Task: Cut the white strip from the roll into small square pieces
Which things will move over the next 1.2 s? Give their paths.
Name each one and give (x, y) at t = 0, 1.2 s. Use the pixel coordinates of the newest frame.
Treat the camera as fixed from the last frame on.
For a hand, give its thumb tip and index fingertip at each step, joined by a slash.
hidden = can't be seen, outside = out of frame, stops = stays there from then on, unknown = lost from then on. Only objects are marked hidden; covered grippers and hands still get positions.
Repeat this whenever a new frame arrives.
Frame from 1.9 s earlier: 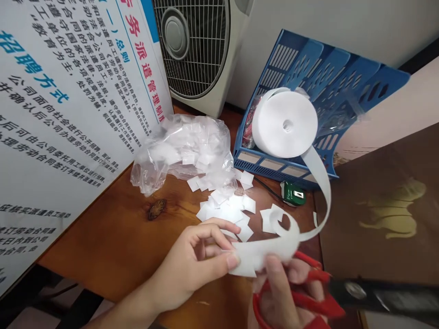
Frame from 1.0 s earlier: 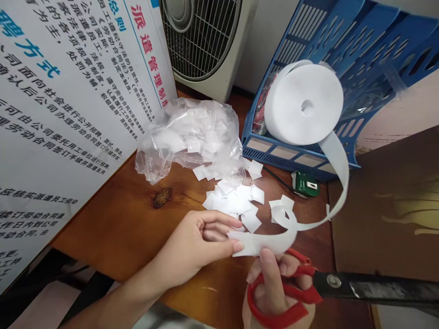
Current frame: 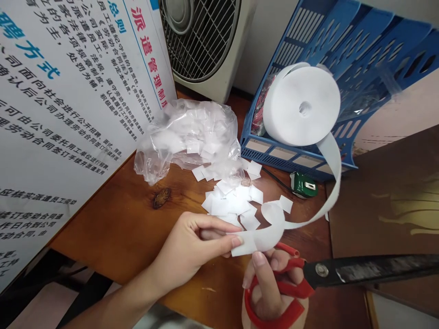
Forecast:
left hand: (244, 240)/(243, 236) (248, 236)/(250, 230)

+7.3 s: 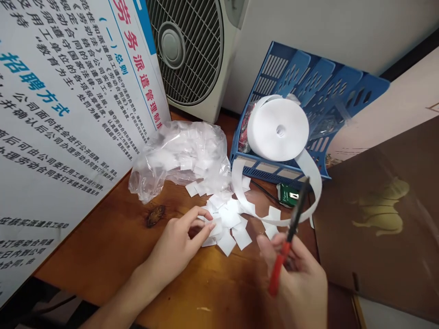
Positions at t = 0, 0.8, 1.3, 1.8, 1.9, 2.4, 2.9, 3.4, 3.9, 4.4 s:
red-handled scissors: (288, 241) hidden hidden (285, 279) stops
long white strip: (281, 222) (281, 222) (281, 222) (281, 222) (281, 222) (297, 208) (271, 215) (267, 210) (291, 206) (285, 237)
small white square piece: (214, 227) (210, 227) (212, 222) (218, 236) (220, 239) (220, 242) (221, 251) (233, 263) (234, 245) (232, 244)
left hand: (212, 224)/(211, 223) (209, 220)/(212, 223) (206, 220)/(205, 222) (215, 231)/(216, 233) (217, 235)/(218, 237) (216, 238)/(217, 243) (223, 242)/(217, 246) (229, 258)/(228, 258) (234, 242)/(228, 241) (236, 243)/(237, 241)

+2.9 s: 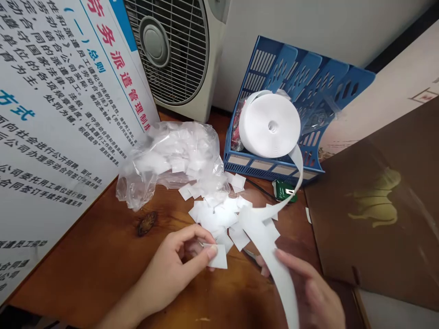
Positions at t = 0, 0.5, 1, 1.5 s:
long white strip: (268, 214) (263, 210) (287, 203) (283, 236)
small white square piece: (217, 257) (230, 270) (231, 250) (229, 248)
left hand: (218, 247)/(213, 251) (226, 264)/(224, 265) (230, 246)/(224, 246) (232, 247)/(234, 245)
right hand: (293, 277)/(276, 260) (250, 249)/(262, 240) (248, 252)/(255, 250) (241, 245)/(240, 246)

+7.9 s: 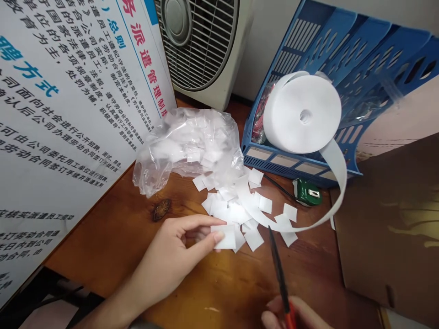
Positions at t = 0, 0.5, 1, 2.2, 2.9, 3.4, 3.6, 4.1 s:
red-handled scissors: hidden (307, 274) (263, 173) (332, 278) (340, 282) (345, 288) (331, 292) (326, 281)
long white strip: (295, 228) (295, 228) (318, 226) (307, 229) (307, 227) (315, 243) (308, 230) (305, 229)
small white square piece: (224, 237) (219, 226) (227, 224) (255, 261) (248, 248) stops
left hand: (223, 234)/(226, 227) (216, 221)/(212, 220) (219, 216)/(224, 219) (255, 257)/(244, 261) (257, 251)/(255, 243) (254, 242)/(256, 233) (256, 243)/(259, 234) (256, 247)/(254, 248)

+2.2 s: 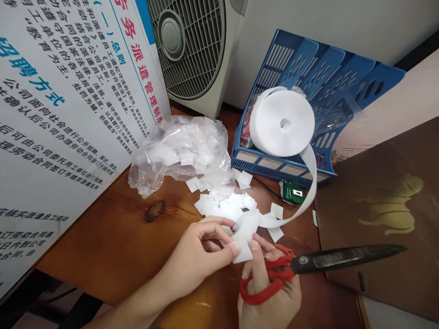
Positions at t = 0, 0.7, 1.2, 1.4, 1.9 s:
red-handled scissors: (305, 262) (311, 264) (314, 268) (303, 273) (300, 265)
long white strip: (285, 221) (284, 219) (290, 231) (285, 221) (283, 220)
small white square piece: (241, 252) (235, 241) stops
left hand: (242, 249)/(232, 254) (244, 243)/(242, 237) (240, 234)/(243, 227) (242, 235)/(245, 228) (242, 239)/(240, 241)
right hand: (252, 239)/(264, 259) (250, 243)/(265, 259) (250, 247)/(263, 259) (243, 248)/(256, 256) (247, 242)/(258, 256)

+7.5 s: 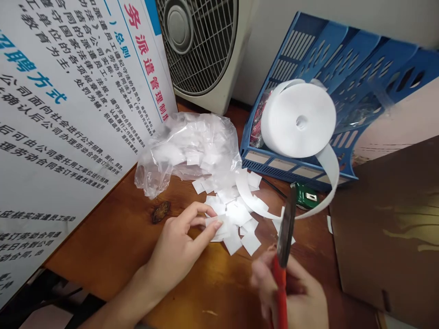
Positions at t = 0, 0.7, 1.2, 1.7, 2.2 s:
red-handled scissors: (283, 254) (267, 164) (368, 306) outside (353, 293)
long white strip: (299, 217) (319, 218) (327, 247) (313, 228) (307, 218)
small white square piece: (218, 228) (223, 224) (259, 292) (256, 266) (257, 273)
left hand: (218, 222)/(213, 219) (225, 213)/(226, 217) (264, 283)/(254, 283) (257, 251)/(249, 258) (255, 269)/(247, 271)
right hand: (247, 256)/(254, 270) (254, 179)/(258, 181) (284, 266)/(302, 293) (265, 267)/(266, 259) (278, 261)/(293, 286)

